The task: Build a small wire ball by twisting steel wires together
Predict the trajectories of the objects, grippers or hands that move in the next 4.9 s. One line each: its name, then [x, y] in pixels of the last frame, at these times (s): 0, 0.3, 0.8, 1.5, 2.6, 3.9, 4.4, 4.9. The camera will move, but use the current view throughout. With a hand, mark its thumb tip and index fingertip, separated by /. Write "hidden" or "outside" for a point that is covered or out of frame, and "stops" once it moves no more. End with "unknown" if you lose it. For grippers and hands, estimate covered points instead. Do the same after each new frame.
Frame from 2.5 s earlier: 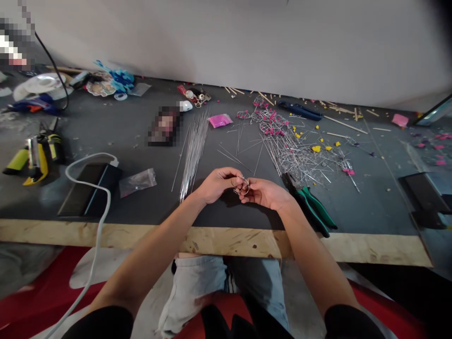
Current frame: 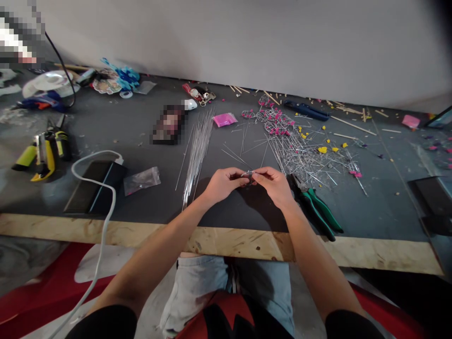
small wire ball frame: [248, 178] [247, 177] [247, 179] [248, 178] [248, 178] [245, 173] [241, 189] [241, 189]
left hand: [249, 181]/[248, 177] [249, 179]/[245, 179] [238, 178]/[249, 177] [246, 175]/[248, 171] [246, 174]/[249, 175] [242, 169]/[241, 170] [196, 173]/[194, 164] [186, 175]/[184, 170]
right hand: [254, 175]/[253, 173] [253, 174]/[252, 174] [256, 173]/[253, 163] [251, 175]/[249, 171] [252, 174]/[251, 169] [250, 176]/[249, 172] [251, 187]/[251, 179] [313, 202]/[308, 198]

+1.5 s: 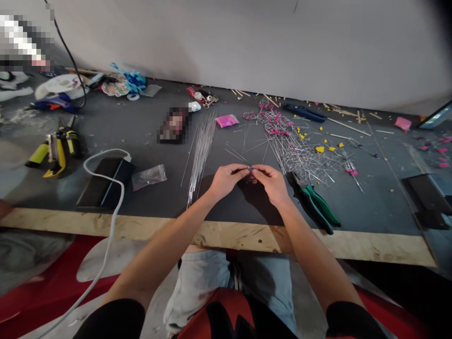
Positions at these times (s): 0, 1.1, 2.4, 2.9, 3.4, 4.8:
small wire ball frame: [250, 175] [250, 175] [247, 170] [243, 184] stops
green-handled pliers: [311, 199] [311, 199] [311, 199] [311, 199] [310, 200] [280, 227]
straight steel wire: hidden hidden hidden hidden [186, 167] [258, 197]
left hand: [249, 171]/[250, 168] [248, 170]/[251, 171] [245, 166]/[243, 167] [200, 171]/[198, 162] [191, 172]/[190, 167] [245, 205]/[254, 203]
right hand: [253, 171]/[251, 168] [254, 170]/[252, 166] [252, 173]/[251, 169] [253, 183]/[253, 176] [311, 196]/[307, 193] [292, 253]/[280, 241]

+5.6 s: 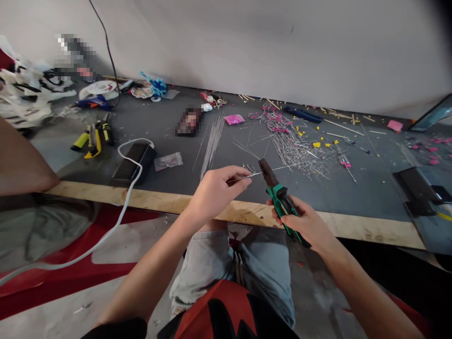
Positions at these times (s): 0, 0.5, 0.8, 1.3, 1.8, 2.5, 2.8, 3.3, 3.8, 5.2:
green-handled pliers: [280, 197] [270, 193] [267, 195] [266, 197] [268, 197] [270, 194] [275, 183] [279, 178] [282, 178] [285, 178]
straight steel wire: [260, 173] [250, 168] [249, 169] [253, 171] [259, 174] [262, 171] [259, 164] [263, 159] [259, 150] [232, 171]
left hand: [249, 181]/[251, 176] [246, 177]/[244, 166] [246, 175]/[245, 169] [246, 178]/[248, 175] [248, 180]/[248, 178] [252, 175]/[251, 175] [258, 163]/[257, 164] [262, 159]/[262, 161] [251, 150]/[250, 153] [237, 185]/[238, 185]
right hand: [281, 219]/[271, 206] [271, 213]/[261, 200] [266, 214]/[259, 205] [266, 218]/[256, 205] [269, 217]/[258, 205] [269, 211]/[264, 208] [273, 198]/[268, 189] [278, 188]/[279, 187] [283, 190]/[277, 190] [231, 160]/[231, 166]

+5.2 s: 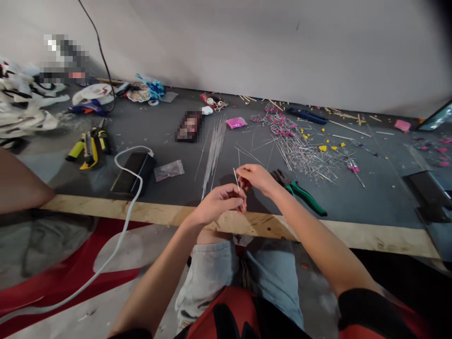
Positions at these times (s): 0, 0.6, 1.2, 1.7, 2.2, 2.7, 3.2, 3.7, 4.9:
small wire ball frame: [244, 184] [253, 174] [256, 175] [255, 171] [256, 156] [258, 163] [254, 158] [250, 154] [254, 157]
green-handled pliers: [297, 191] [297, 191] [297, 191] [291, 185] [301, 174] [305, 169] stops
left hand: [244, 200]/[245, 199] [245, 178]/[249, 179] [255, 180]/[259, 175] [254, 172]/[252, 171] [256, 162]/[251, 156] [256, 168]/[262, 169] [253, 162]/[252, 159] [247, 156]/[248, 157] [250, 159]/[252, 156]
right hand: [236, 170]/[236, 175] [252, 164]/[248, 163] [265, 169]/[264, 172] [283, 196]/[290, 180] [294, 177]/[298, 166] [259, 161]/[260, 170] [261, 156]/[258, 160] [265, 159]/[263, 157] [278, 150]/[272, 153]

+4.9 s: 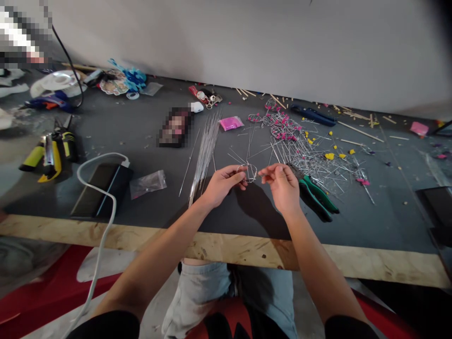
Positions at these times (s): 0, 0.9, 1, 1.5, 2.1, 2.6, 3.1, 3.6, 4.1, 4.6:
small wire ball frame: [249, 173] [252, 182] [252, 180] [251, 182] [250, 186] [250, 186] [250, 187] [251, 181] [254, 176] [251, 180]
left hand: [244, 174]/[247, 169] [249, 181]/[251, 177] [249, 181]/[249, 176] [245, 178]/[244, 182] [243, 182]/[245, 184] [243, 183]/[244, 185] [243, 184]/[244, 185] [243, 176]/[245, 178] [248, 181]/[249, 173] [246, 178]/[247, 177]
right hand: [278, 167]/[271, 169] [257, 176]/[258, 182] [257, 175]/[259, 181] [260, 177]/[265, 185] [259, 180]/[265, 187] [259, 181]/[264, 187] [259, 181]/[264, 188] [259, 175]/[264, 183] [262, 171]/[267, 180] [259, 174]/[264, 183]

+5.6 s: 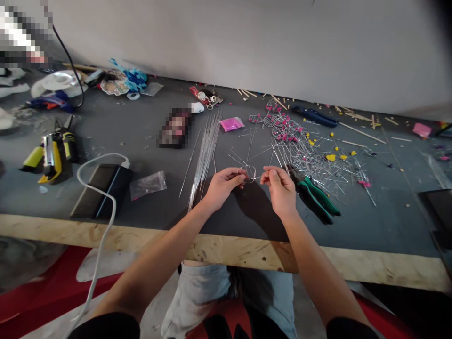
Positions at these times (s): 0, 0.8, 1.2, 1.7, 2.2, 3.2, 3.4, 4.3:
small wire ball frame: [249, 174] [246, 189] [242, 192] [243, 193] [243, 190] [249, 185] stops
left hand: [245, 176]/[246, 173] [250, 182]/[250, 184] [250, 181]/[246, 185] [250, 181]/[246, 186] [249, 180]/[246, 182] [247, 181]/[249, 178] [246, 179]/[247, 180] [245, 182]/[245, 183]
right hand: [271, 172]/[265, 168] [250, 185]/[250, 189] [248, 188]/[250, 191] [249, 189]/[252, 193] [249, 185]/[250, 188] [253, 182]/[250, 181] [253, 182]/[250, 180] [249, 183]/[249, 182]

